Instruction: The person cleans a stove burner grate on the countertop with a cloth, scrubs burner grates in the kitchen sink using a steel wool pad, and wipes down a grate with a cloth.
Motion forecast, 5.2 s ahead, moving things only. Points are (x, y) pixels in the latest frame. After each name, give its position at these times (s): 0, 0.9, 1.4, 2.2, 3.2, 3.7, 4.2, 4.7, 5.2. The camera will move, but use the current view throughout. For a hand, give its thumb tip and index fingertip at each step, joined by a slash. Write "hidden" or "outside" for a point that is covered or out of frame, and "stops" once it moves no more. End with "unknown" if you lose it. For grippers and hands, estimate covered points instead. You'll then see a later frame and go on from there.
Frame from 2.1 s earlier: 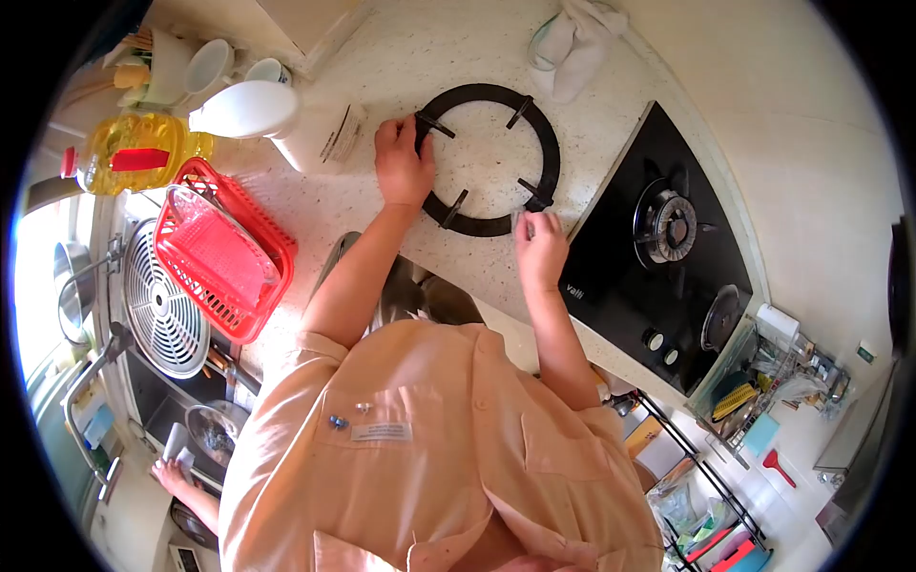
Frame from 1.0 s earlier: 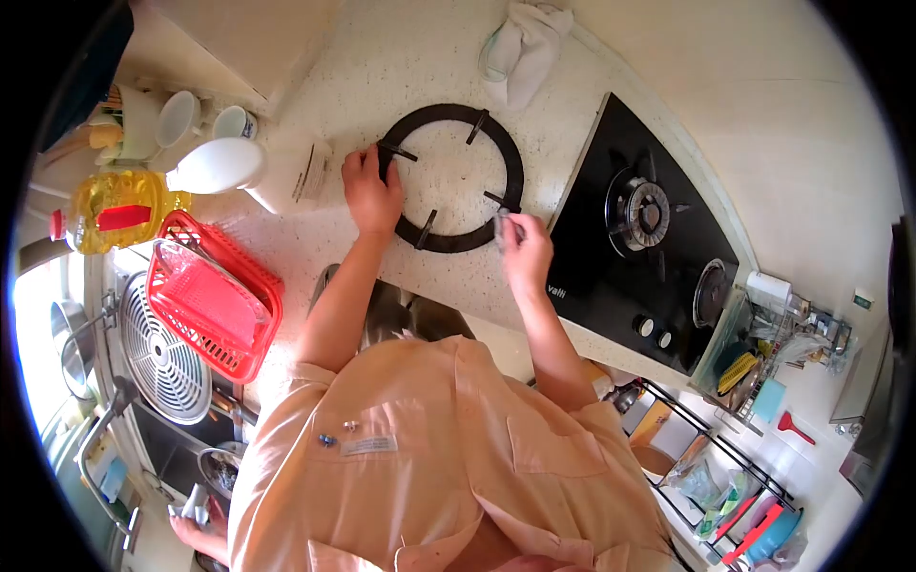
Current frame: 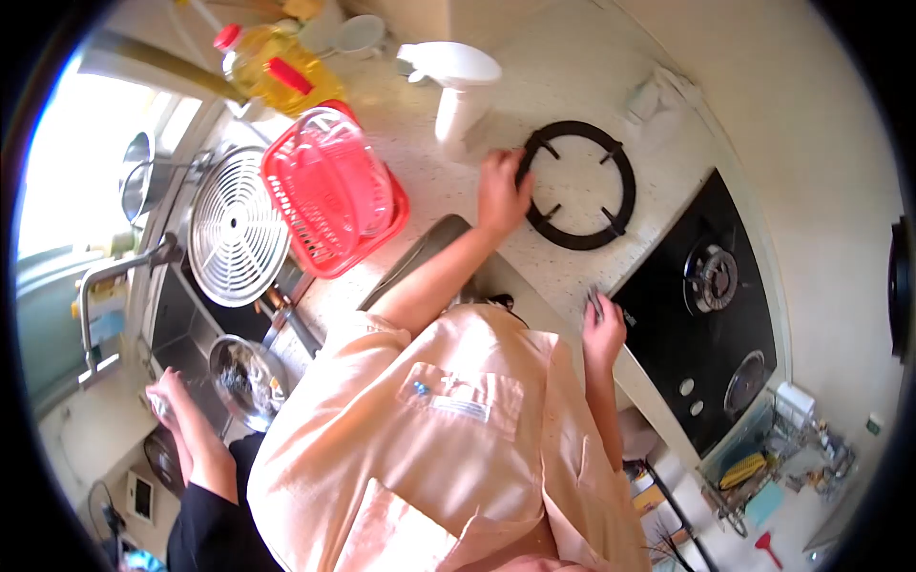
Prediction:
black round burner grate: (575, 184) (593, 194) (593, 194) (588, 190) (605, 208) (586, 191) (640, 174) (583, 209) (559, 210)
small soiled gray cloth: (594, 300) (598, 286) (594, 269) (582, 253) (598, 287) (600, 303) (617, 305) (614, 295) (568, 259)
left hand: (528, 176)/(521, 150) (605, 269)/(602, 268) (537, 218)/(549, 205) (533, 169)/(535, 163) (559, 272)/(577, 254) (553, 243)/(567, 233) (648, 178)/(630, 161) (560, 171)/(549, 184) (515, 181)/(509, 190)
right hand: (591, 305)/(599, 296) (608, 287)/(611, 272) (582, 264)/(601, 256) (580, 246)/(590, 246) (594, 291)/(606, 275) (601, 305)/(601, 294) (624, 309)/(619, 302) (615, 293)/(607, 287) (562, 268)/(569, 254)

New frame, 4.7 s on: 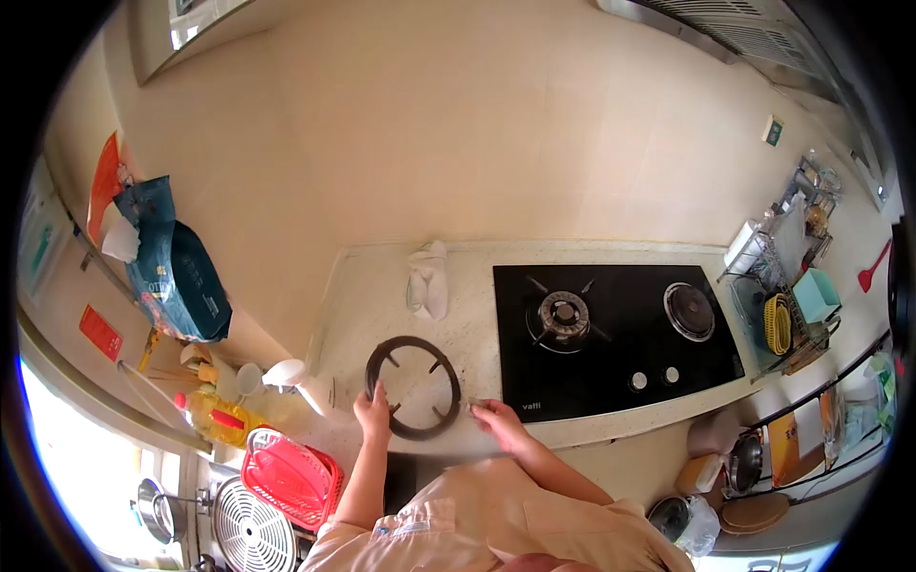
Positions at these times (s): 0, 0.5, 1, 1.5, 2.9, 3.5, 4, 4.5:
black round burner grate: (414, 386) (414, 399) (421, 390) (420, 385) (416, 409) outside hidden hidden
small soiled gray cloth: (477, 408) (441, 418) (448, 411) (445, 406) (471, 413) (451, 488) outside hidden
left hand: (378, 381)/(382, 392) (374, 405)/(378, 413) (375, 395)/(374, 406) (377, 384)/(370, 392) (404, 411)/(403, 425) outside unknown
right hand: (473, 406)/(470, 408) (443, 426)/(439, 415) (448, 414)/(451, 410) (445, 414)/(448, 403) (467, 401)/(465, 402) (433, 477)/(437, 478) outside outside

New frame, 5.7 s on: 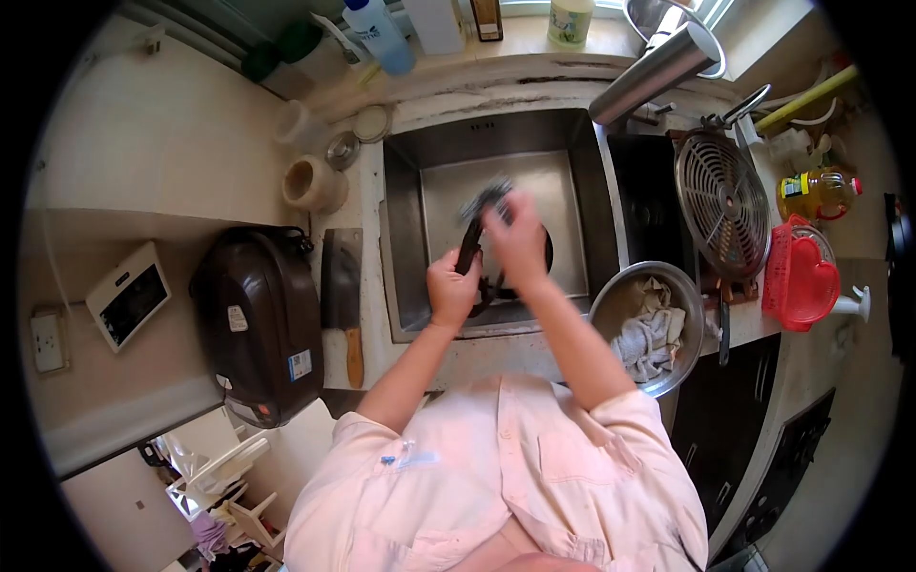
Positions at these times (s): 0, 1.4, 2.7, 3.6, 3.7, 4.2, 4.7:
black round burner grate: (475, 249) (494, 235) (494, 234) (502, 250) (503, 252) (492, 247) (482, 241)
steel wool pad: (491, 202) (489, 234) (512, 206) (634, 300) (636, 292) hidden hidden
left hand: (478, 256)/(475, 254) (483, 253)/(476, 231) (488, 238)/(474, 242) (500, 239)/(491, 232) (503, 236)/(494, 229) (479, 244)/(471, 244) (480, 260)/(471, 262)
right hand: (489, 210)/(500, 205) (485, 230)/(486, 225) (513, 197)/(521, 199) (632, 304)/(637, 296) (640, 289)/(649, 285) (477, 224)/(483, 221) (491, 207)/(499, 206)

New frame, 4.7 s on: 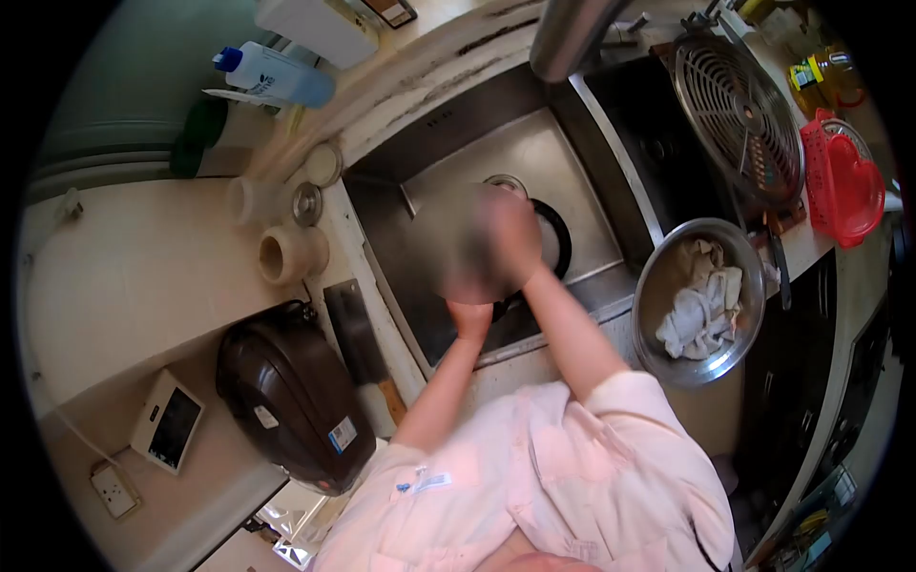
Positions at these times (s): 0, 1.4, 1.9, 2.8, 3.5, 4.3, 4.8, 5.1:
black round burner grate: (482, 252) (506, 255) (504, 252) (512, 261) (515, 249) (494, 268) (514, 258) (492, 260)
steel wool pad: hidden (462, 257) (484, 216) (681, 284) (480, 289) (545, 237) (520, 256) (685, 265)
left hand: (487, 274)/(478, 279) (436, 245)/(468, 244) (459, 245)/(476, 248) (492, 213)/(484, 219) (501, 280)/(493, 267) (486, 303)/(475, 305) (501, 289)/(500, 304) (478, 269)/(479, 286)
right hand: (481, 207)/(489, 203) (465, 261)/(470, 239) (478, 208)/(489, 203) (670, 282)/(687, 265) (489, 296)/(492, 264) (562, 215)/(545, 220) (514, 238)/(504, 237) (675, 262)/(697, 250)

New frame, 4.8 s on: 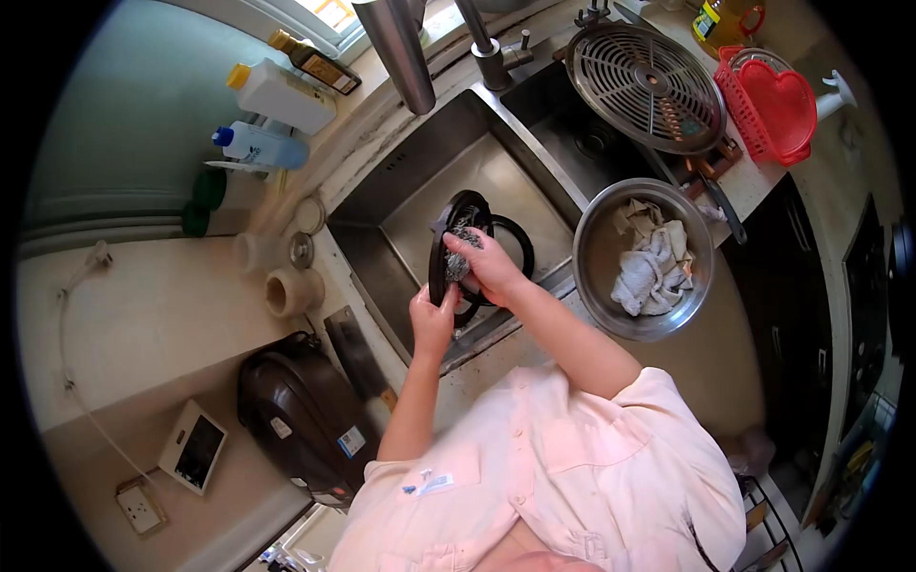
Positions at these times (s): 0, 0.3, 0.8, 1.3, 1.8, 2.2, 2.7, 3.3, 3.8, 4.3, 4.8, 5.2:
black round burner grate: (459, 255) (442, 260) (451, 259) (449, 261) (448, 262) (440, 267) (438, 279) (445, 279) (452, 277) (440, 285) (452, 278) (452, 269)
steel wool pad: (461, 250) (599, 222) (527, 239) hidden hidden hidden (433, 232) (612, 236) (520, 252) (418, 259) (467, 210) (449, 222)
left hand: (453, 281)/(456, 294) (432, 269)/(436, 282) (443, 275)/(444, 291) (445, 279)/(442, 283) (438, 301)/(439, 307) (442, 290)/(444, 299) (443, 291)/(444, 286) (433, 286)/(432, 278) (442, 284)/(443, 278) (438, 295)/(441, 288) (438, 311)/(440, 308) (449, 283)/(450, 290)
right hand: (450, 236)/(447, 239) (588, 221)/(607, 206) (526, 251)/(529, 223) (425, 251)/(428, 233) (471, 204)/(465, 204) (438, 221)/(437, 204) (425, 233)/(431, 217) (596, 236)/(613, 225) (518, 254)/(518, 232) (409, 261)/(412, 243) (463, 195)/(462, 209) (444, 200)/(457, 203)

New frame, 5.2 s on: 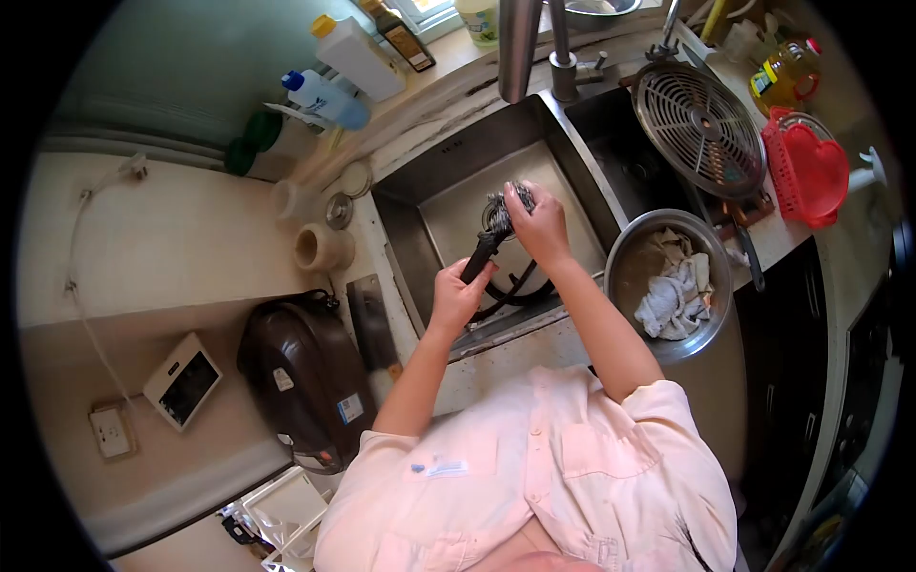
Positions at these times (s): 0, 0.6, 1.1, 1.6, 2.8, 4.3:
black round burner grate: (498, 255) (497, 263) (484, 268) (490, 264) (478, 265) (502, 263)
steel wool pad: (507, 209) (646, 265) (481, 231) (513, 198) (483, 207) (650, 270)
left hand: (493, 267)/(491, 274) (485, 261)/(487, 273) (490, 273)/(487, 278) (483, 277)/(484, 286) (471, 265)/(474, 274) (495, 258)/(492, 258)
right hand: (508, 187)/(516, 194) (649, 271)/(650, 254) (473, 226)/(488, 211) (504, 190)/(517, 186) (464, 205)/(481, 195) (651, 271)/(653, 258)

